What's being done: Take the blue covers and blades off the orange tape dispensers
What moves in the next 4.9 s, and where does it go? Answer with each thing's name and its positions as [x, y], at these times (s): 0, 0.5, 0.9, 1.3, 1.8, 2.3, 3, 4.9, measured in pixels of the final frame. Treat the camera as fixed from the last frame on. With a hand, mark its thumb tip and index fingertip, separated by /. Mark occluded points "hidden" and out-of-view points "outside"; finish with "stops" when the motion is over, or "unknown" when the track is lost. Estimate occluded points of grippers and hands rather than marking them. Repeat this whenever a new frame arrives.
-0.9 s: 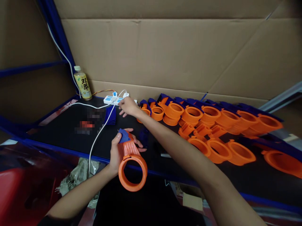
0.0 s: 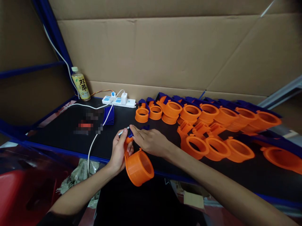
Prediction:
orange tape dispenser: [138, 163] [139, 162] [135, 165] [134, 171] [135, 174] [136, 174] [137, 173] [265, 155]
small blue side cap: [130, 132] [130, 131] [139, 130] hidden hidden hidden hidden hidden
silver metal blade: [124, 131] [124, 130] [125, 131] [131, 134] [163, 150] [163, 154] [168, 154] [168, 154]
black plastic blade holder: hidden hidden [131, 133] [134, 137] [137, 141] [138, 140] [172, 137] [176, 145]
left hand: [127, 129]/[128, 134] [126, 128]/[126, 135] [129, 130]/[128, 135] [135, 136]/[134, 135] [141, 140]/[140, 137] [141, 140]/[141, 138] [140, 137]/[142, 136] [136, 138]/[138, 134]
right hand: [137, 137]/[130, 127] [138, 134]/[131, 127] [140, 128]/[140, 128] [143, 130]/[133, 130] [169, 148]/[166, 150] [172, 154]/[167, 154] [178, 136]/[172, 134] unknown

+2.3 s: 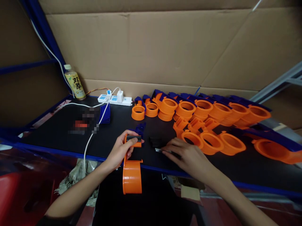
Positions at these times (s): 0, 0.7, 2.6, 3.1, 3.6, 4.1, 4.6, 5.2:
orange tape dispenser: [132, 171] [133, 170] [251, 146] stops
orange tape dispenser: [276, 151] [276, 151] hidden [277, 146] [229, 155] [147, 171] [142, 170] [131, 150]
flat blue cover: hidden hidden hidden hidden hidden [143, 142] [139, 132] [142, 126]
small blue side cap: hidden hidden hidden hidden hidden [133, 139] [132, 136] [116, 126]
black plastic blade holder: [134, 137] [168, 133] [171, 140] [171, 140] hidden hidden hidden hidden
left hand: [137, 137]/[137, 135] [135, 134]/[137, 133] [131, 136]/[134, 131] [134, 137]/[136, 134] [142, 145]/[151, 136] [135, 141]/[139, 135] [133, 137]/[138, 140] [116, 127]/[128, 126]
right hand: [167, 150]/[163, 150] [173, 132]/[167, 130] unknown

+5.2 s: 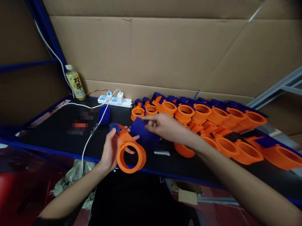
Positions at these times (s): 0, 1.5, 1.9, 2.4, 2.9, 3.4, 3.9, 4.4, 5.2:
orange tape dispenser: [129, 152] [133, 160] [132, 158] [127, 164] [123, 166] [126, 173] [127, 171] [135, 179] [133, 172]
flat blue cover: [142, 129] [104, 113] stops
small blue side cap: [115, 128] [122, 131] [120, 128] [131, 118] [136, 134] hidden hidden hidden hidden
silver metal blade: hidden hidden [114, 126] [112, 126] [116, 130] [130, 137] [158, 152] [161, 153] [161, 153]
black plastic blade holder: hidden hidden hidden [116, 128] [119, 133] [129, 140] [129, 139] [140, 144] [155, 135]
right hand: [145, 126]/[139, 122] [126, 136]/[124, 127] [128, 132]/[122, 124] [135, 115]/[135, 116] [141, 132]/[136, 129] [139, 137]/[137, 138] [166, 152]/[164, 155] [150, 150]/[144, 140] [153, 134]/[151, 135]

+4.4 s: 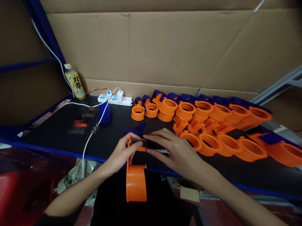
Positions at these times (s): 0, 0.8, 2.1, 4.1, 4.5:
orange tape dispenser: [136, 177] [134, 170] [270, 151] stops
orange tape dispenser: [284, 153] [284, 153] hidden [299, 143] [270, 150]
flat blue cover: [270, 138] [270, 138] hidden [294, 129] [260, 133]
small blue side cap: hidden hidden hidden [283, 124] [243, 129]
black plastic blade holder: [141, 143] [156, 133] [156, 138] stops
left hand: [141, 140]/[140, 140] [133, 133]/[135, 136] [133, 136]/[137, 136] [135, 138]/[139, 138] [141, 144]/[146, 137]
right hand: [151, 149]/[145, 138] [154, 133]/[152, 133] unknown

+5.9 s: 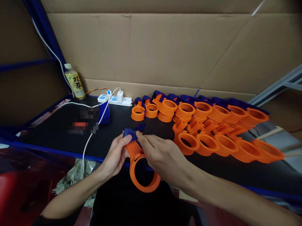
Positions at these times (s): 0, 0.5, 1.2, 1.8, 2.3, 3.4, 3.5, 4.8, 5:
orange tape dispenser: [143, 168] [141, 164] [123, 165] [126, 165] [127, 165] [133, 164] [133, 164] [126, 170] [126, 173]
flat blue cover: [136, 134] [139, 136] [111, 109] [107, 109] hidden [104, 112] stops
small blue side cap: [129, 134] [126, 134] [112, 135] [117, 137] [119, 136] [123, 130] [123, 130] [136, 131] hidden
silver metal blade: hidden hidden hidden hidden hidden [118, 127] [118, 128] [125, 132] [128, 136]
left hand: [131, 136]/[134, 135] [126, 133]/[131, 128] [112, 131]/[123, 127] [116, 134]/[126, 129] [118, 133]/[127, 129] [119, 128]/[121, 134] [119, 127]/[120, 135] [128, 134]/[129, 134] [133, 138]/[133, 136]
right hand: [148, 146]/[136, 135] [145, 132]/[139, 125] [117, 104]/[115, 100] [110, 105]/[111, 102] unknown

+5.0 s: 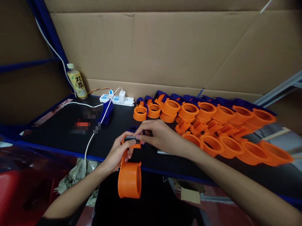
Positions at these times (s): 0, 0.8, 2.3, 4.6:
orange tape dispenser: [129, 174] [131, 174] [136, 170] hidden
silver metal blade: [131, 137] [162, 151] [166, 152] [166, 152]
black plastic blade holder: [133, 141] [134, 138] [171, 133] [173, 141]
left hand: [136, 139]/[136, 137] [139, 138]/[138, 136] [135, 133]/[139, 134] [140, 139]/[146, 141]
right hand: [138, 135]/[136, 137] [169, 150]/[163, 148] [170, 133]/[165, 133] unknown

